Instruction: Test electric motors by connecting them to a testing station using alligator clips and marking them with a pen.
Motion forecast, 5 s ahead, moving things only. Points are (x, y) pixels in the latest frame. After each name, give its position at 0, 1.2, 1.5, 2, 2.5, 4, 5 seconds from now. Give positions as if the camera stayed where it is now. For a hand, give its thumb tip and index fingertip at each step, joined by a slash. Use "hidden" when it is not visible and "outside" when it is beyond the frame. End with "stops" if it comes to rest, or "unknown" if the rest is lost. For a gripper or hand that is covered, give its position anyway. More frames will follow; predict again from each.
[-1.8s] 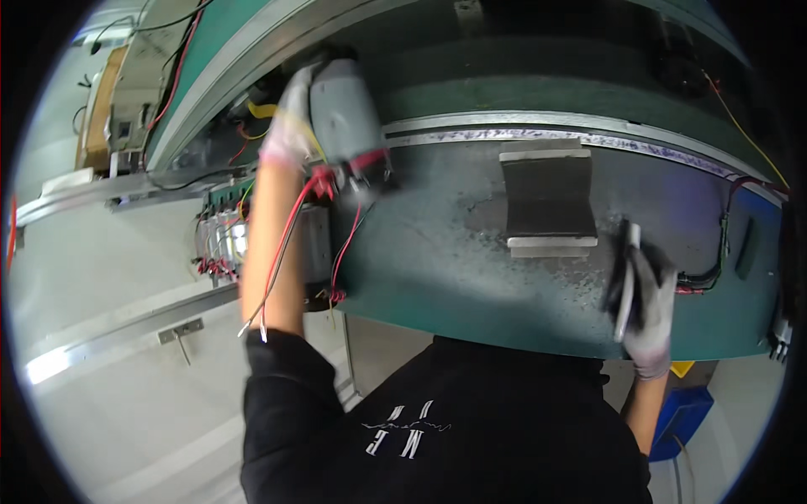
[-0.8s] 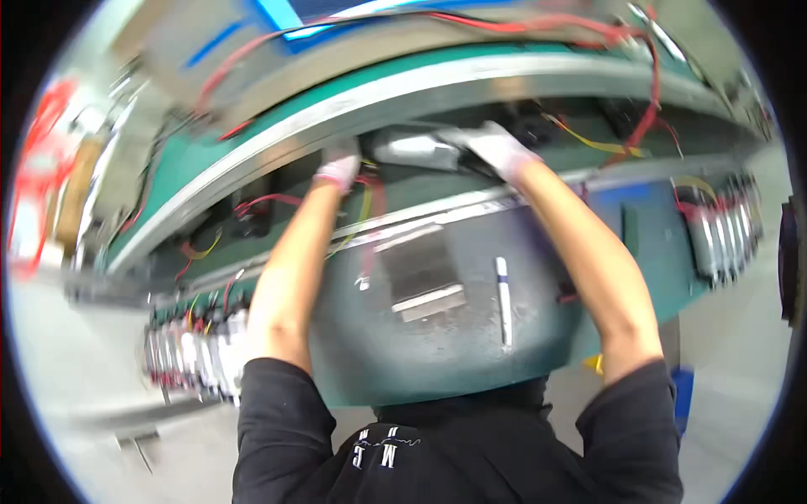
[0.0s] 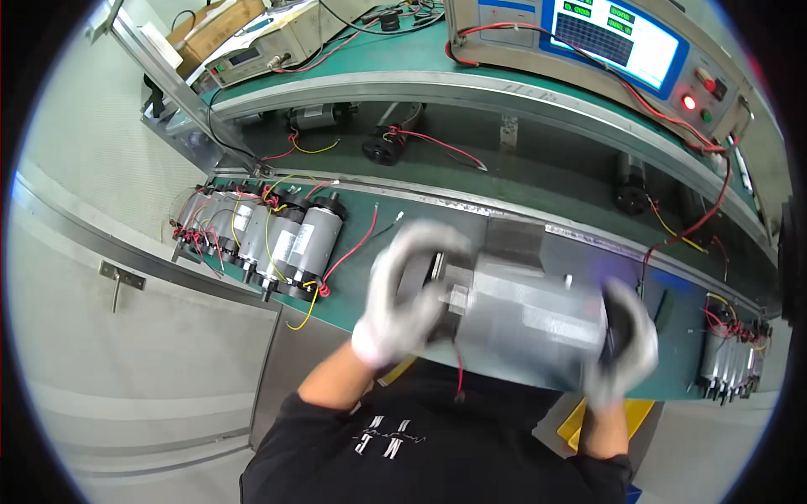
grey electric motor with wires: (523, 315) (504, 238) stops
red and black alligator clip test leads: hidden (603, 323) (588, 329) (589, 332) (594, 330) (565, 323) (565, 323)
left hand: (449, 269)/(453, 254) (538, 330)/(542, 321) (535, 334)/(538, 318) (534, 337)/(536, 324) (544, 337)/(546, 322) (542, 217)/(516, 213) (547, 223)/(521, 222)
right hand: (595, 318)/(612, 286) (604, 343)/(606, 316) (600, 340)/(599, 316) (604, 345)/(604, 321) (608, 344)/(608, 319) (663, 168)/(679, 131) (573, 240)/(563, 235)

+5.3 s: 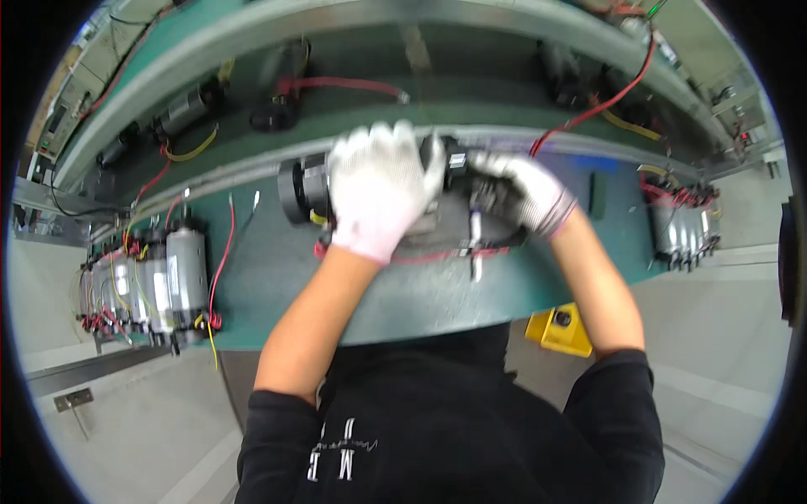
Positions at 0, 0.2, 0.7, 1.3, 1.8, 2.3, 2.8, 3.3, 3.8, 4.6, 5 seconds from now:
white marker pen with purple band: (475, 242) (475, 242) (475, 242) (475, 242) (475, 242) (481, 233) (508, 265) (237, 182) (318, 118) (411, 15) (284, 114)
small white pen cap: (473, 204) (473, 204) (473, 204) (473, 204) (473, 204) (475, 203) (455, 275) (288, 287) (288, 287) (287, 284) (268, 263)
left hand: (432, 150)/(399, 155) (429, 155)/(398, 161) (427, 159)/(397, 163) (462, 219)/(476, 163) (444, 197)/(428, 147) (456, 194)/(441, 134) (437, 291)/(443, 263) (310, 293)/(307, 290) (316, 304)/(313, 290) (321, 305)/(319, 290) (305, 281)/(306, 264)
right hand: (471, 156)/(452, 150) (513, 132)/(515, 81) (545, 201)/(520, 156) (502, 186)/(497, 154) (462, 164)/(453, 148) (473, 236)/(487, 197) (502, 263)/(492, 268) (289, 188)/(283, 181) (392, 99)/(354, 108) outside (290, 21)/(273, 62)

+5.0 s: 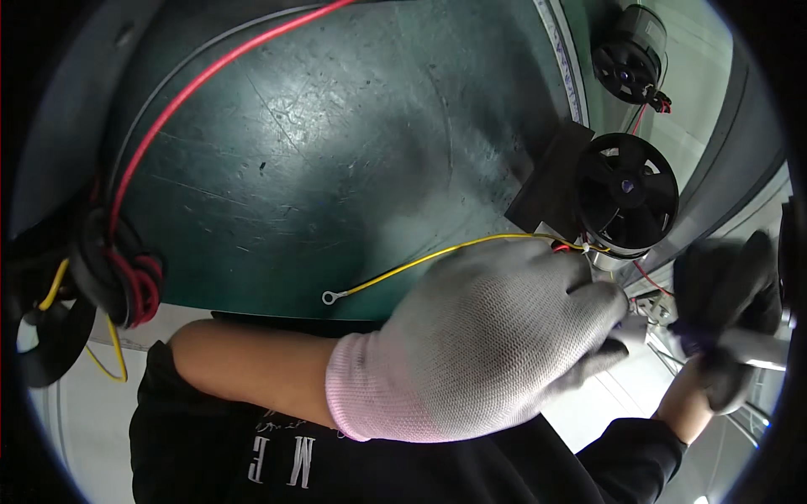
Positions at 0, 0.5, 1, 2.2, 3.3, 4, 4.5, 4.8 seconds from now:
grey electric motor with wires: (627, 199) (627, 199) (609, 201) (691, 120) stops
grey electric motor with wires: (61, 139) (61, 139) (61, 139) hidden (238, 141) (379, 249) (527, 460) (607, 330)
white marker pen with purple band: (741, 345) (639, 377) (550, 314) (545, 300) (559, 281) stops
small white pen cap: (629, 330) (610, 389) (559, 283) (564, 267) (577, 270) stops
left hand: (592, 352)/(591, 309) (566, 387)/(575, 364) (599, 253)/(637, 214) unknown
right hand: (782, 246)/(772, 181) (598, 378)/(598, 354) (541, 292)/(549, 279) (535, 287)/(536, 267) (496, 342)/(536, 338) (486, 255)/(515, 143) (542, 354)/(584, 348) (610, 320)/(629, 299)

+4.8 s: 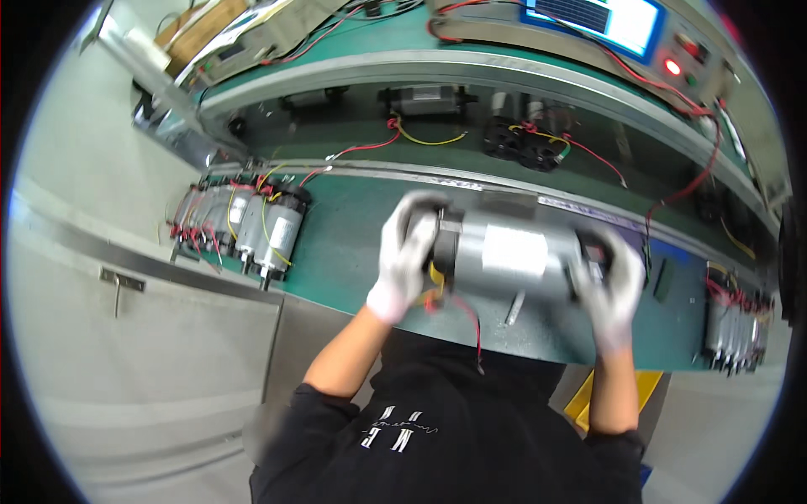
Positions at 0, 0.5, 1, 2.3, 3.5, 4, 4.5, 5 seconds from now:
grey electric motor with wires: (511, 257) (512, 205) (512, 205) (512, 205) (523, 215) (509, 207) (496, 208) (495, 206)
red and black alligator clip test leads: (624, 291) (624, 291) (619, 292) (601, 307) (565, 291) stops
left hand: (438, 216)/(444, 198) (489, 226)/(493, 199) (553, 320)/(563, 315) (550, 302)/(556, 288) (573, 223)/(573, 205) (548, 192)/(534, 184) (530, 184)/(506, 187) (547, 190)/(518, 196)
right hand: (568, 257)/(583, 230) (506, 282)/(516, 263) (633, 292)/(638, 270) (609, 315)/(608, 289) (583, 305)/(585, 286) unknown

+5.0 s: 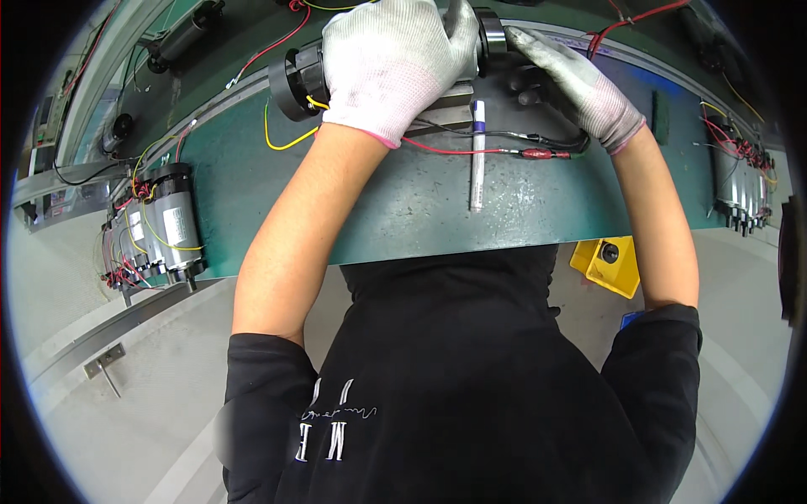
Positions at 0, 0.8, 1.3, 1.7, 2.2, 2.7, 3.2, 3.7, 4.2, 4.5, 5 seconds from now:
grey electric motor with wires: (388, 60) (389, 59) (385, 59) (391, 56) (394, 51) (396, 55) (395, 49) (405, 52) (375, 55) stops
white marker pen with purple band: (478, 156) (478, 156) (478, 156) (478, 156) (478, 156) (478, 156) (478, 156) (477, 137) (602, 186) outside (263, 67)
small white pen cap: (479, 111) (479, 111) (479, 111) (479, 111) (479, 111) (479, 111) (479, 111) (502, 159) (525, 219) (229, 189) (239, 183)
red and black alligator clip test leads: (537, 149) (537, 149) (537, 149) (537, 149) (570, 173) (628, 144) stops
left hand: (462, 12)/(419, 35) (470, 17)/(429, 33) (463, 23)/(426, 34) (467, 24)/(430, 36) (496, 151)/(488, 124) (488, 83)/(465, 15) (486, 79)/(463, 17) (480, 75)/(473, 8) (471, 218)/(500, 173) (206, 198)/(238, 179) (223, 248)/(234, 213)

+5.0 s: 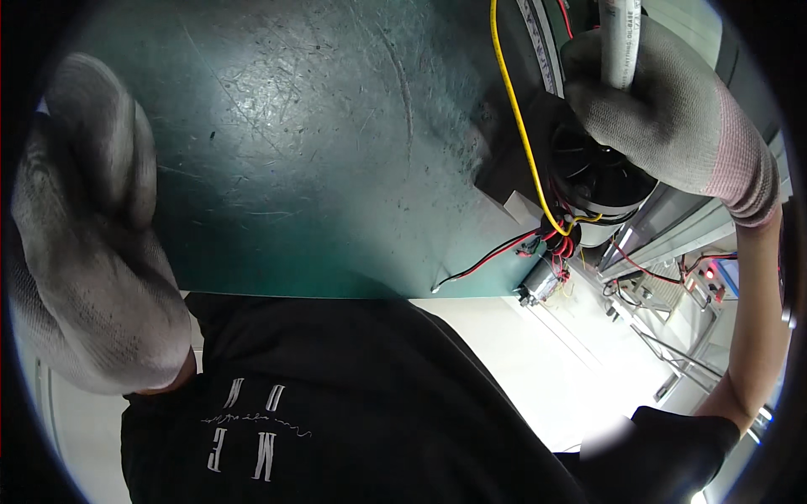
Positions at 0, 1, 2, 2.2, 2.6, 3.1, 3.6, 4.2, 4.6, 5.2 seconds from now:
grey electric motor with wires: (603, 176) (603, 176) (561, 161) (573, 170) (590, 146) (374, 120) outside (374, 87) (371, 120) hidden
white marker pen with purple band: (619, 44) (672, 339) (544, 295) (516, 280) (509, 276) (499, 257) (481, 262) (491, 259) (492, 259) (483, 272)
small white pen cap: (345, 65) (595, 323) (523, 243) (500, 224) (497, 222) (487, 210) (469, 216) (482, 216) (482, 213) (470, 230)
left hand: (107, 303)/(176, 136) (569, 354)/(610, 266) (557, 220)/(598, 193) (564, 222)/(614, 203) (594, 221)/(639, 173) unknown
right hand: (588, 109)/(576, 83) (609, 326)/(608, 290) (527, 284)/(536, 279) (513, 263)/(526, 258) (506, 263)/(519, 252) (494, 250)/(502, 236) (480, 252)/(488, 238) (490, 249)/(497, 231) (492, 250)/(497, 233) (486, 262)/(485, 247)

